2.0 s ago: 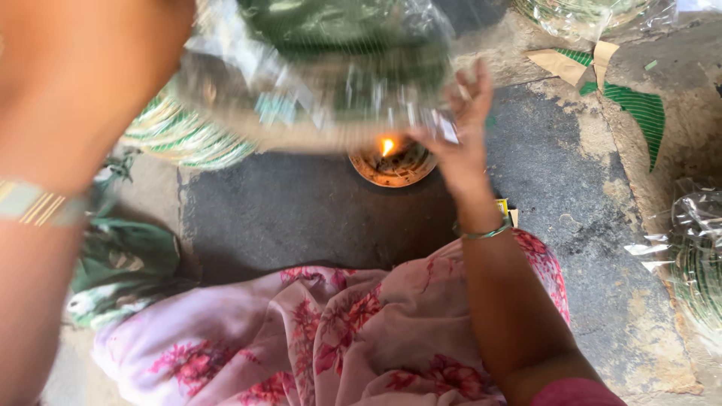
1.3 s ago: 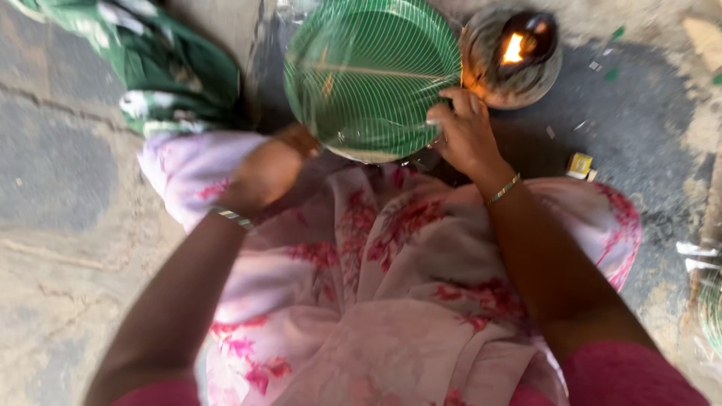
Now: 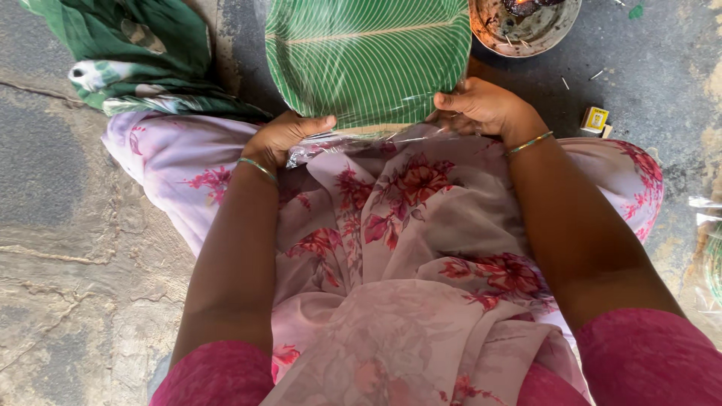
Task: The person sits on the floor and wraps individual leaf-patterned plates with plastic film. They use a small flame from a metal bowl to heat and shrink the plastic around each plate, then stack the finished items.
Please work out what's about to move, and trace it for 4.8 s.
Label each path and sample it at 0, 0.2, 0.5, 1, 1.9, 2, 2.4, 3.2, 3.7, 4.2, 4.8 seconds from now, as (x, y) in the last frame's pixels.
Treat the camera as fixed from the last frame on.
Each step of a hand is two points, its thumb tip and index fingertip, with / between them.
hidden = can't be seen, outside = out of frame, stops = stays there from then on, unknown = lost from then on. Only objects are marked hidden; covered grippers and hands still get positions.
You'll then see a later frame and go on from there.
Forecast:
plastic-wrapped pack of green leaf-patterned plates: (368, 51) (365, 47) (363, 44) (350, 36) (375, 52) (391, 78) (420, 83) (411, 82) (438, 106) (398, 91) (384, 86)
left hand: (330, 120)/(332, 128) (321, 115)/(331, 117) (321, 112)/(331, 123) (303, 117)/(301, 117) outside outside outside outside outside (346, 93)/(321, 80) (322, 77)/(302, 65)
right hand: (436, 96)/(438, 112) (441, 86)/(440, 108) (447, 72)/(445, 97) (449, 90)/(441, 85) (499, 24)/(488, 24) (487, 28)/(493, 18) (515, 21)/(512, 15) (470, 56)/(470, 36) (481, 31)/(481, 23) (496, 35)/(489, 40) (489, 40)/(488, 36)

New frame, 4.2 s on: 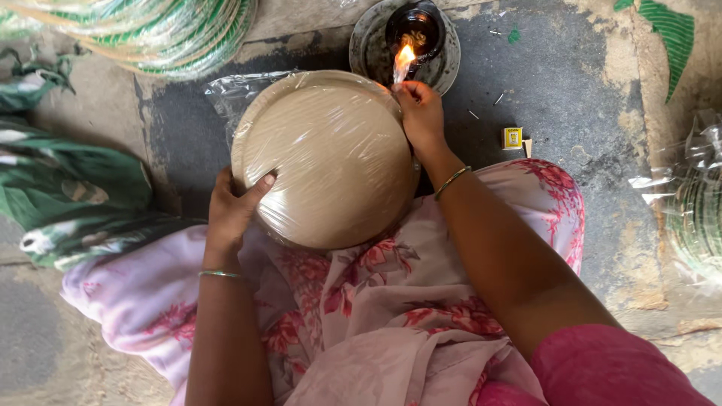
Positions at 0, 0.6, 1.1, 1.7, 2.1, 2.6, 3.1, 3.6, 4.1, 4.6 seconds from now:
plastic-wrapped pack of green leaf-patterned plates: (325, 159) (303, 166) (261, 148) (277, 128) (319, 244) (280, 108) (319, 153) (331, 155) (301, 180) (252, 180)
left hand: (274, 180)/(253, 171) (245, 176)/(229, 166) (285, 235)/(244, 202) (237, 218)/(231, 212) (72, 182)/(55, 199) (148, 99)/(144, 81) (223, 91)/(221, 98) (234, 99)/(233, 112) (231, 130)/(228, 119) (304, 139)/(288, 140)
right hand: (397, 85)/(394, 90) (380, 102)/(379, 98) (373, 97)/(370, 81) (366, 176)/(365, 178) (416, 86)/(401, 78) (396, 79)/(394, 72) (398, 85)/(397, 75) (394, 77)/(410, 73) (364, 123)/(351, 91) (330, 101)/(318, 96)

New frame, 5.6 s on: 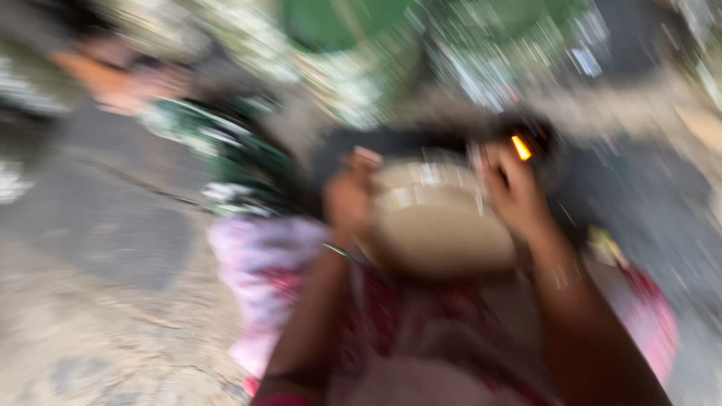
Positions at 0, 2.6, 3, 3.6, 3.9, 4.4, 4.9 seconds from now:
plastic-wrapped pack of green leaf-patterned plates: (434, 217) outside outside outside outside hidden hidden
plastic-wrapped pack of green leaf-patterned plates: (508, 20) (508, 20) (514, 56) outside (454, 175) (393, 186) (402, 195)
left hand: (374, 169)/(368, 171) outside (464, 44)/(458, 65) outside (363, 11)/(367, 48) (308, 252)/(299, 257) (369, 226)/(353, 246)
right hand: (482, 165)/(483, 166) (438, 213)/(440, 190) (440, 227)/(438, 205) (612, 140)/(635, 128) (547, 158)/(539, 144) (477, 246)/(477, 236) (451, 246)/(455, 252)

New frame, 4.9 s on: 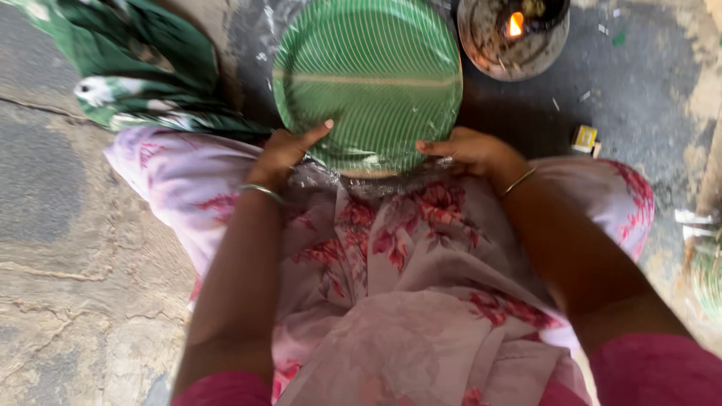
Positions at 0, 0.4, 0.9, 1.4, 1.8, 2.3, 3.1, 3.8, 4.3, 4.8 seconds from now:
plastic-wrapped pack of green leaf-patterned plates: (368, 83) (357, 63) (434, 212) (385, 49) (398, 108) (417, 104) (460, 141) (410, 103) (383, 94) (374, 59)
left hand: (327, 126)/(307, 150) (303, 129)/(309, 139) (202, 121)/(179, 135) (260, 42)/(253, 21) (338, 1)/(336, 4) outside (457, 45)/(444, 57) (356, 110)/(327, 95) (330, 98)/(295, 71) (363, 151)/(350, 99)
right hand: (421, 144)/(421, 148) (442, 111)/(440, 130) (624, 128)/(621, 120) (501, 86)/(491, 98) (494, 49)/(489, 51) (502, 47)/(517, 43) (477, 89)/(473, 81) (502, 53)/(499, 56) (486, 70)/(489, 65) (445, 88)/(444, 81)

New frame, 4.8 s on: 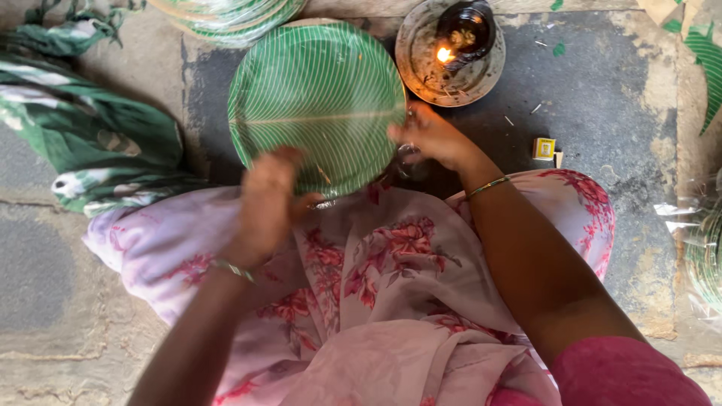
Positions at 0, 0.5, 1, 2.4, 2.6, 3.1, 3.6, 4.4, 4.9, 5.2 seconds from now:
plastic-wrapped pack of green leaf-patterned plates: (318, 111) (320, 104) (422, 194) (347, 138) (346, 149) (363, 172) (368, 144) (317, 156) outside hidden
left hand: (323, 198)/(300, 153) (284, 193)/(283, 191) (207, 122)/(201, 96) (250, 49)/(252, 56) (290, 84)/(301, 74) (368, 77)/(354, 76) (295, 135)/(286, 138) (262, 179)/(169, 115) outside outside
right hand: (394, 124)/(396, 115) (399, 150)/(404, 154) (474, 52)/(461, 58) (424, 98)/(429, 74) (407, 116)/(397, 94) (381, 122)/(382, 111) (448, 75)/(440, 81) (489, 111)/(481, 77) (439, 80)/(432, 73) (420, 94)/(415, 85)

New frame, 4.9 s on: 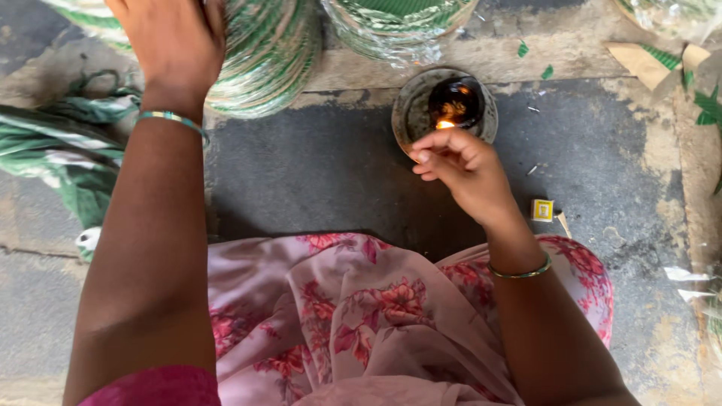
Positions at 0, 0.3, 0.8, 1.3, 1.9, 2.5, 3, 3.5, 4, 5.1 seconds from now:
plastic-wrapped pack of green leaf-patterned plates: (397, 11) (397, 11) (372, 27) (348, 85) (300, 202) (311, 185) (309, 184) (290, 268) (309, 126) (365, 202)
left hand: (205, 5)/(190, 1) (274, 44)/(255, 12) (414, 10)/(394, 4) outside (127, 120)/(161, 145) (242, 196)/(201, 210) (287, 251)/(292, 259) (203, 300)/(198, 291) (188, 223)/(178, 213) (327, 124)/(322, 114)
right hand: (427, 154)/(421, 147) (409, 166)/(405, 157) (385, 196)/(387, 181) (468, 116)/(480, 95) (470, 128)/(453, 137) (386, 183)/(417, 171) (389, 209)/(393, 215) (443, 230)/(430, 226) (411, 193)/(402, 193) (439, 146)/(459, 145)

